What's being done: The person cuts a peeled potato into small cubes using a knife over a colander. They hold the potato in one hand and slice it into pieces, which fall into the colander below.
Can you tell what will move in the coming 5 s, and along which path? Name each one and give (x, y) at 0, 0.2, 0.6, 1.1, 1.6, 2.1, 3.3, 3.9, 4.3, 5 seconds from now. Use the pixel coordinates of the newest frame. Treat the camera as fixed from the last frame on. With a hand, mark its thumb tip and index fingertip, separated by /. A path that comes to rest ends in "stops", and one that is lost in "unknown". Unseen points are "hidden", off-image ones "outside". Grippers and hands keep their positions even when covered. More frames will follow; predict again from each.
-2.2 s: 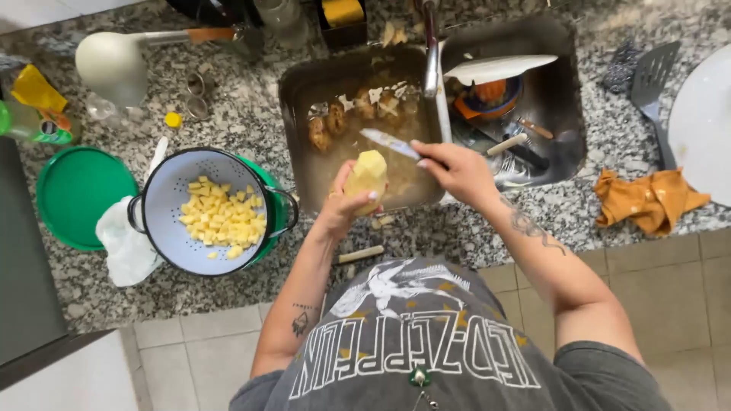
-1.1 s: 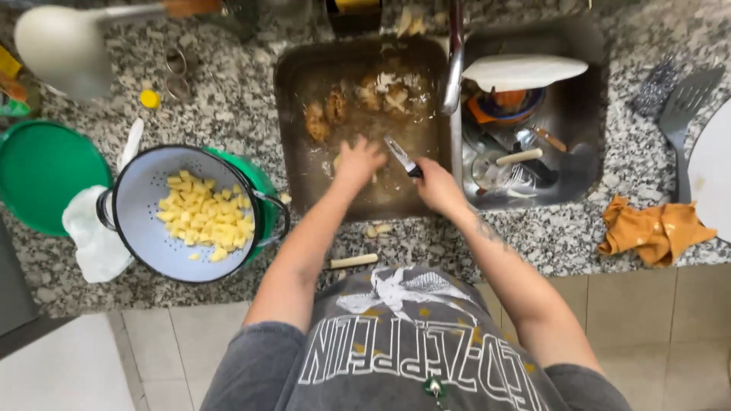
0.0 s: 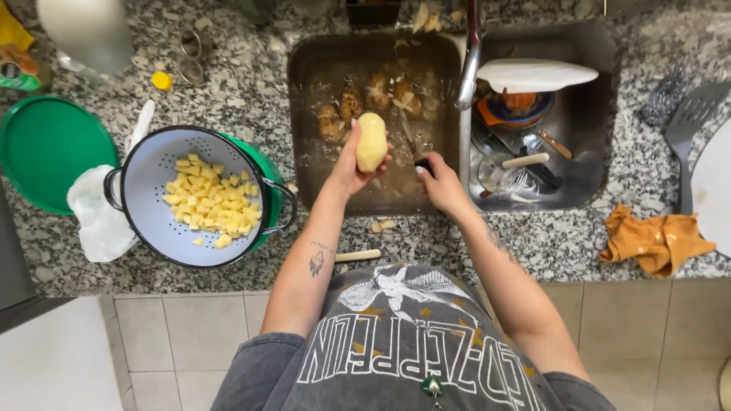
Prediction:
peeled potato: (370, 142) (366, 148) (416, 208) (338, 225) (279, 243) (174, 252) (113, 228) (131, 246) (143, 231) (127, 246)
black-handled peeling knife: (416, 154) (436, 167) (492, 206) (447, 217) (402, 186) (368, 229) (416, 248) stops
cream-handled knife: (340, 257) (340, 257) (340, 257) (340, 257) (340, 257) (340, 257) (326, 268) (287, 257) (332, 255) (344, 247)
left hand: (356, 121)/(384, 135) (361, 135)/(367, 144) (434, 213)/(417, 195) (353, 237)/(336, 206) (286, 264)/(284, 219) (153, 274)/(179, 210) (79, 227)/(113, 197) (95, 242)/(134, 216) (144, 252)/(145, 208) (115, 254)/(131, 214)
right hand: (420, 168)/(421, 159) (438, 177)/(438, 167) (484, 241)/(490, 223) (453, 252)/(455, 246) (377, 215)/(379, 220) (330, 267)/(343, 267) (328, 274)/(324, 264) (274, 286)/(267, 268) (340, 270)/(332, 258) (335, 274)/(338, 257)

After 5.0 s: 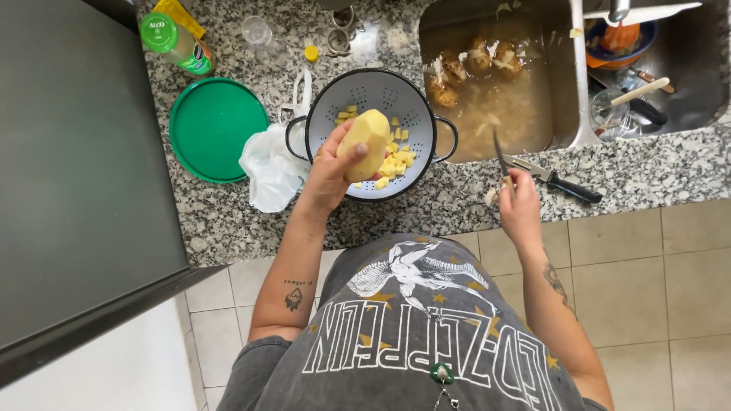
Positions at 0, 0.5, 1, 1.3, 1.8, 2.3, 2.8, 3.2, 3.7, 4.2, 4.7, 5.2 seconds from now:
peeled potato: (365, 144) (375, 156) (362, 155) (360, 152) (341, 154) (353, 147) (352, 138) (348, 138) (353, 151) (352, 142) (344, 144) (350, 147)
cream-handled knife: (504, 168) (419, 137) (398, 132) (382, 125) (383, 132) (377, 114) (356, 118) (371, 117) (373, 114) (360, 113) (381, 120) (358, 116)
left hand: (366, 145)/(363, 119) (389, 181)/(377, 125) (373, 165)/(367, 124) (372, 159)/(361, 125) (353, 156)/(339, 125) (359, 152)/(351, 120) (352, 139)/(345, 120) (357, 154)/(343, 116) (350, 155)/(347, 128) (353, 148)/(346, 123) (348, 149)/(340, 119) (354, 151)/(347, 127)
right hand: (506, 188)/(507, 171) (393, 191)/(412, 156) (368, 186)/(401, 156) (369, 177)/(396, 162) (366, 164)/(385, 163) (354, 175)/(386, 147) (358, 160)/(372, 148) (377, 140)/(388, 170) (353, 187)/(381, 147) (355, 166)/(376, 156) (358, 168)/(384, 154) (340, 173)/(370, 151)

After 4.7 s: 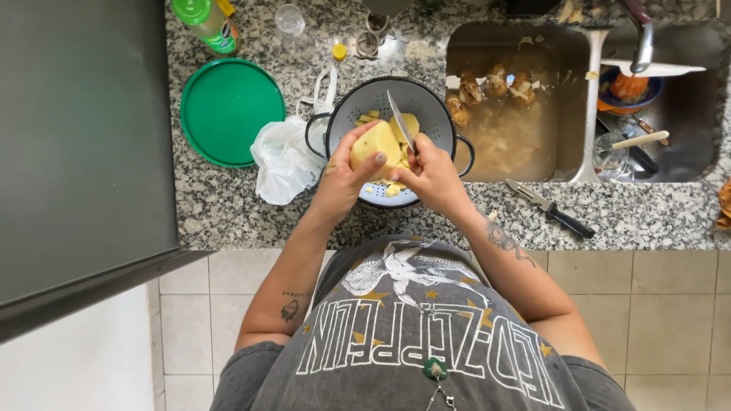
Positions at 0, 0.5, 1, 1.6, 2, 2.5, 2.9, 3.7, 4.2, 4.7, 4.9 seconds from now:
cream-handled knife: (404, 129) (383, 122) (366, 136) (380, 144) (389, 120) (380, 118) (372, 118) (377, 137) (381, 149) (394, 139) (403, 132)
left hand: (383, 154)/(375, 123) (388, 156)/(380, 132) (383, 143)/(374, 122) (383, 161)/(367, 123) (375, 159)/(372, 125) (378, 158)/(375, 124) (381, 155)/(377, 117) (379, 154)/(375, 116) (366, 146)/(367, 114) (359, 133)/(374, 115) (379, 145)/(379, 120)
right hand: (384, 174)/(409, 164) (367, 175)/(396, 158) (380, 167)/(392, 175) (394, 152)/(404, 189) (377, 185)/(403, 162) (372, 172)/(398, 163) (379, 171)/(394, 173) (390, 169)/(407, 184) (391, 159)/(399, 186) (379, 174)/(396, 155) (376, 172)/(411, 153)

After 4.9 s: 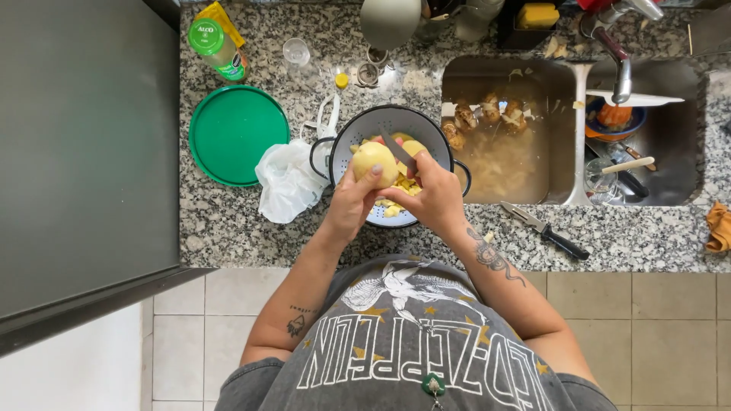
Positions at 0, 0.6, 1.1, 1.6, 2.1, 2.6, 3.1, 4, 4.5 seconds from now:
peeled potato: (375, 164) (383, 161) (382, 158) (387, 169) (363, 178) (390, 179) (386, 172) (382, 169) (379, 170)
cream-handled knife: (403, 155) (393, 137) (369, 141) (396, 154) (424, 167) (395, 155) (386, 160) (373, 160) (370, 148)
left hand: (381, 167)/(381, 144) (382, 164)/(384, 140) (382, 158)/(383, 135) (363, 162)/(379, 141) (366, 165)/(366, 157) (394, 177)/(388, 167) (382, 164)/(386, 156) (381, 164)/(381, 154) (376, 167)/(366, 146)
right hand: (377, 192)/(410, 175) (379, 185)/(411, 172) (376, 182)/(402, 184) (380, 186)/(408, 209) (432, 162)/(423, 197) (395, 183)/(406, 194) (394, 174)/(401, 196) (384, 179)/(395, 194) (376, 184)/(393, 196)

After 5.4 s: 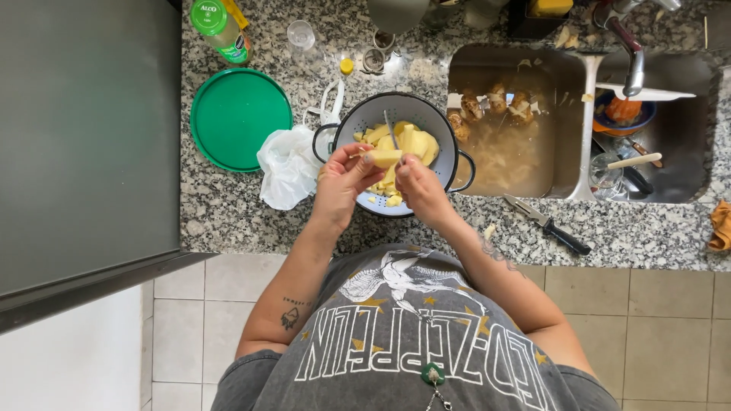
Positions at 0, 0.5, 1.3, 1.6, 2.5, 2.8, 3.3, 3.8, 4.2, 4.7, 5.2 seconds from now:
peeled potato: (383, 159) (386, 163) (378, 171) (382, 170) (395, 168) (375, 162) (374, 166) (374, 166) (380, 165) (387, 163) (470, 120)
cream-handled knife: (394, 139) (397, 142) (381, 156) (388, 154) (408, 148) (390, 152) (384, 153) (384, 155) (427, 197) (415, 156) (489, 121)
left hand: (369, 155)/(369, 149) (380, 165)/(375, 157) (386, 173)/(380, 169) (388, 188)/(376, 180) (392, 179)/(387, 165) (373, 171)/(371, 155) (373, 173)/(372, 159) (378, 171)/(377, 162) (388, 131)/(387, 131) (376, 163)/(375, 155) (456, 119)/(455, 123)
right hand: (401, 162)/(398, 181) (405, 156)/(403, 190) (389, 163)/(392, 196) (442, 145)/(426, 181) (413, 152)/(418, 186) (396, 149)/(395, 184) (389, 158)/(377, 195) (388, 160)/(379, 195) (451, 172)/(419, 199) (393, 171)/(405, 183) (503, 117)/(470, 136)

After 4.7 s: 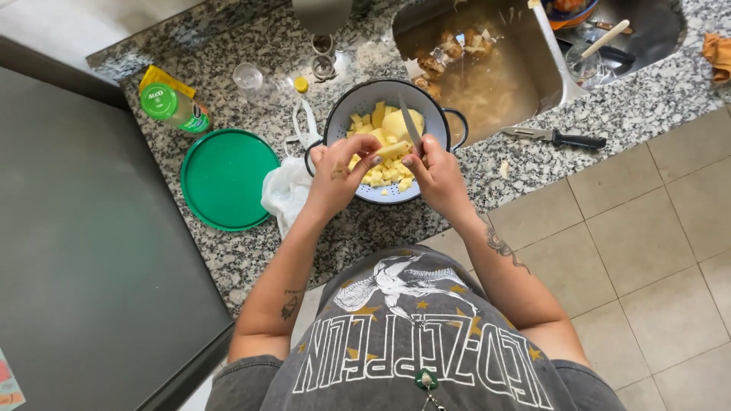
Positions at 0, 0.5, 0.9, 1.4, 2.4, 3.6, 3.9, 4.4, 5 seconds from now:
peeled potato: (392, 151) (451, 73) (425, 112) (379, 150) (371, 164) (380, 137) (382, 132) (383, 155) (372, 158)
cream-handled knife: (413, 131) (469, 65) (430, 94) (393, 133) (368, 149) (546, 70) (535, 81) (382, 127) (384, 137)
left hand: (382, 155)/(378, 149) (437, 79)/(437, 83) (420, 123)/(415, 113) (372, 163)/(368, 152) (375, 166)/(371, 158) (387, 152)/(370, 131) (383, 142)/(378, 129) (378, 153)/(375, 142) (369, 151)/(371, 137)
right hand: (401, 155)/(415, 161) (480, 55)/(456, 88) (428, 110)/(425, 140) (402, 138)/(401, 173) (380, 155)/(373, 185) (526, 90)/(539, 89) (512, 96)/(525, 105) (387, 160)/(402, 174) (397, 157)/(397, 180)

